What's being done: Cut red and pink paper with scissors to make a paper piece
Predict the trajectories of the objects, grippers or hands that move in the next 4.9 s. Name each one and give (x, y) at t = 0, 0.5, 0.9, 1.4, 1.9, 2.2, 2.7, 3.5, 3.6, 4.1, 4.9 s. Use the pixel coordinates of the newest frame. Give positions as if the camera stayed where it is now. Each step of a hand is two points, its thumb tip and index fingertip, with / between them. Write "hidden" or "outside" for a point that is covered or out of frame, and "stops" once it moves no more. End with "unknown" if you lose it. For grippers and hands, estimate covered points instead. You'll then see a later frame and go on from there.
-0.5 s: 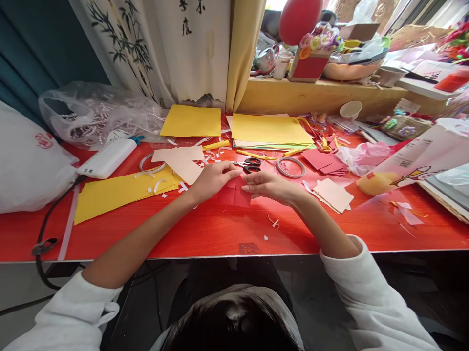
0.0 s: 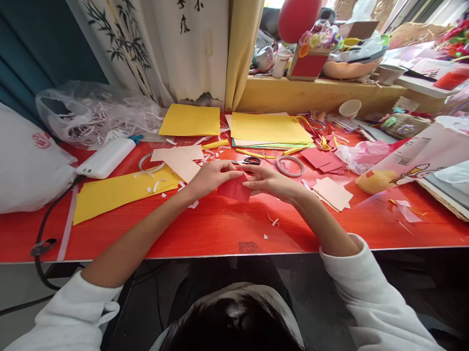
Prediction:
folded red paper piece: (235, 186) (236, 184) (236, 176) (234, 173) (236, 175) stops
left hand: (243, 171)/(237, 179) (243, 173)/(238, 174) (240, 166)/(238, 161) (243, 169)/(245, 162) (241, 169)/(246, 162) (242, 169)/(246, 160) (241, 169)/(245, 168) (242, 167)/(243, 162) (242, 168)/(245, 162) (242, 170)/(247, 165) (241, 166)/(243, 161)
right hand: (241, 185)/(232, 170) (240, 176)/(237, 177) (244, 169)/(245, 167) (246, 167)/(244, 165) (248, 170)/(240, 166) (249, 172)/(240, 165) (249, 164)/(242, 169) (246, 169)/(245, 167) (247, 166)/(245, 167) (246, 166)/(245, 172) (249, 165)/(249, 168)

